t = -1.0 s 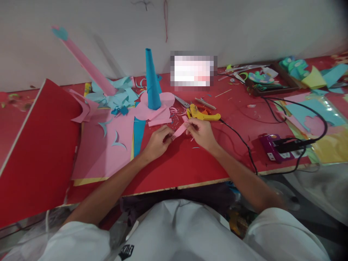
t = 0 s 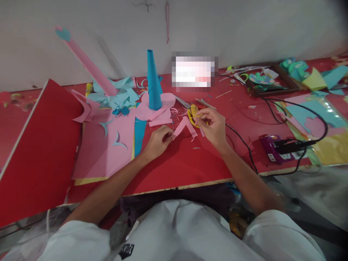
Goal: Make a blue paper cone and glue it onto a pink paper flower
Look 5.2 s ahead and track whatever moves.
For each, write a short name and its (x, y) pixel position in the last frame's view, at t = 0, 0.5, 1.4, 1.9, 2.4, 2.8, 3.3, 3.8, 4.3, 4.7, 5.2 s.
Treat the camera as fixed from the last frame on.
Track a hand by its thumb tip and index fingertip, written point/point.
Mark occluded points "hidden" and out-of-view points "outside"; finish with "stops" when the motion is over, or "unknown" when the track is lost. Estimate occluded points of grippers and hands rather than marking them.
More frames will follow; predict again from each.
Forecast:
folded pink paper strip: (179, 129) (181, 128) (180, 130) (179, 130) (176, 134) (177, 129) (176, 126) (147, 114) (157, 115) hidden hidden
folded pink paper strip: (191, 128) (191, 128) (191, 128) (191, 128) (191, 128) (191, 128) (191, 128) (191, 128) (191, 128) (186, 122) (181, 123)
left hand: (173, 135)/(172, 139) (174, 136)/(172, 139) (173, 134)/(172, 136) (171, 132)/(170, 133) (175, 134)/(175, 136) (170, 128)/(169, 132) (167, 126)/(164, 131) (148, 115)/(142, 111) (153, 119)/(153, 118) (158, 123)/(160, 123) (160, 124)/(162, 122)
right hand: (194, 117)/(196, 117) (182, 130)/(183, 123) (190, 121)/(188, 113) (185, 125)/(186, 129) (179, 131)/(177, 135) (184, 125)/(184, 129) (188, 122)/(187, 126) (192, 121)/(190, 124) (182, 132)/(181, 123) (182, 131)/(179, 126) (178, 135)/(176, 118)

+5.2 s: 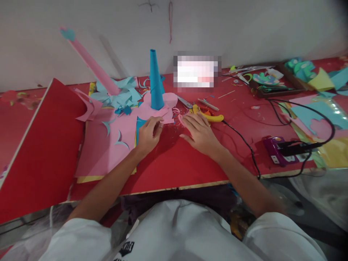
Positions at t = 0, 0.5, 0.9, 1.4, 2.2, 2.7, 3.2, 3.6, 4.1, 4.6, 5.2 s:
folded pink paper strip: (183, 123) (174, 132) (179, 131) (177, 132) (175, 127) (175, 128) (169, 129) (166, 128) (154, 122) (158, 122) (155, 122)
left hand: (162, 124)/(164, 122) (170, 128)/(168, 128) (167, 126)/(166, 127) (167, 127)/(168, 126) (168, 127)/(166, 118) (171, 128)/(169, 121) (170, 127)/(167, 120) (169, 126)/(168, 128) (159, 120)/(158, 125) (158, 120)/(157, 124) (155, 123)/(156, 126)
right hand: (179, 135)/(178, 118) (175, 146)/(169, 129) (182, 141)/(174, 121) (184, 128)/(181, 127) (189, 125)/(185, 115) (184, 129)/(181, 119) (190, 126)/(183, 120) (194, 126)/(185, 122) (209, 100)/(207, 100) (207, 109)/(214, 117) (215, 117)/(208, 107)

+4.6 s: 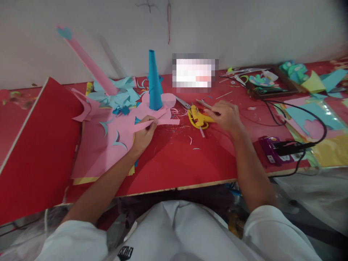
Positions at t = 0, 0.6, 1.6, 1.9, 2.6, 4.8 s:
folded pink paper strip: (157, 123) (154, 123) (161, 128) (165, 130) (162, 130) (166, 130)
yellow hot glue gun: (202, 117) (203, 111) (216, 93) (203, 104) (194, 117) (204, 114)
left hand: (156, 120)/(156, 125) (154, 123)/(154, 126) (156, 127)/(158, 129) stops
right hand: (205, 110)/(212, 117) (213, 117)/(206, 108) (212, 103)/(213, 97) (191, 113)/(199, 106) (195, 121)/(192, 114) (201, 119)/(203, 116)

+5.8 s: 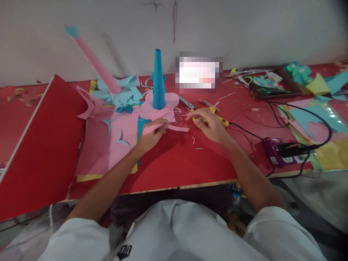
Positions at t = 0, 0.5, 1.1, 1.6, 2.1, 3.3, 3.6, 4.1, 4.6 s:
folded pink paper strip: (169, 127) (165, 126) (167, 123) (172, 130) (175, 136) (176, 136) (174, 131) (174, 130) (178, 128)
left hand: (167, 124)/(168, 126) (168, 124)/(168, 120) (151, 119)/(164, 117) (167, 123)/(169, 120) (169, 125)/(169, 128) (171, 125)/(170, 127) (166, 119)/(164, 122) (168, 123)/(165, 123) (175, 131)/(171, 133)
right hand: (194, 120)/(188, 119) (186, 132)/(176, 135) (188, 129)/(176, 133) (188, 133)/(174, 134) (187, 136)/(173, 135) (176, 131)/(175, 130) (192, 121)/(175, 126) (178, 129)/(180, 131) (181, 126)/(182, 124)

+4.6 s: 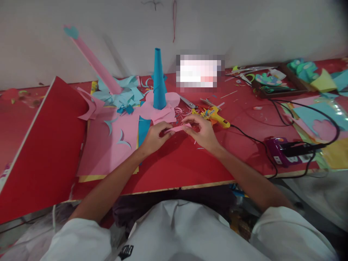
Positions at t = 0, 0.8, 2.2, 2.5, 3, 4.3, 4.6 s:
right hand: (182, 126)/(183, 124) (182, 124)/(186, 129) (192, 117)/(191, 126) (198, 114)/(199, 127) (194, 119)/(194, 122) (191, 130)/(191, 129) (192, 133)/(195, 132)

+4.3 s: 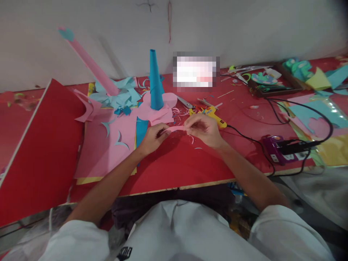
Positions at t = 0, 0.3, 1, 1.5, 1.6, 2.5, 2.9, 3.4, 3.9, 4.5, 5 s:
left hand: (173, 130)/(166, 135) (172, 130)/(166, 135) (173, 130)/(166, 136) (173, 130)/(167, 135) (173, 131)/(167, 135) (172, 130)/(167, 135) (172, 130)/(166, 135) (172, 130)/(168, 134) (169, 127)/(165, 132) (165, 123)/(161, 131) (165, 124)/(163, 129)
right hand: (187, 130)/(188, 129) (188, 133)/(191, 132) (191, 128)/(194, 126) (191, 132)/(195, 130) (191, 133)/(196, 130) (190, 130)/(191, 126) (187, 122)/(190, 105) (182, 122)/(185, 132) (187, 118)/(188, 128) (187, 119)/(189, 129) (181, 123)/(188, 132)

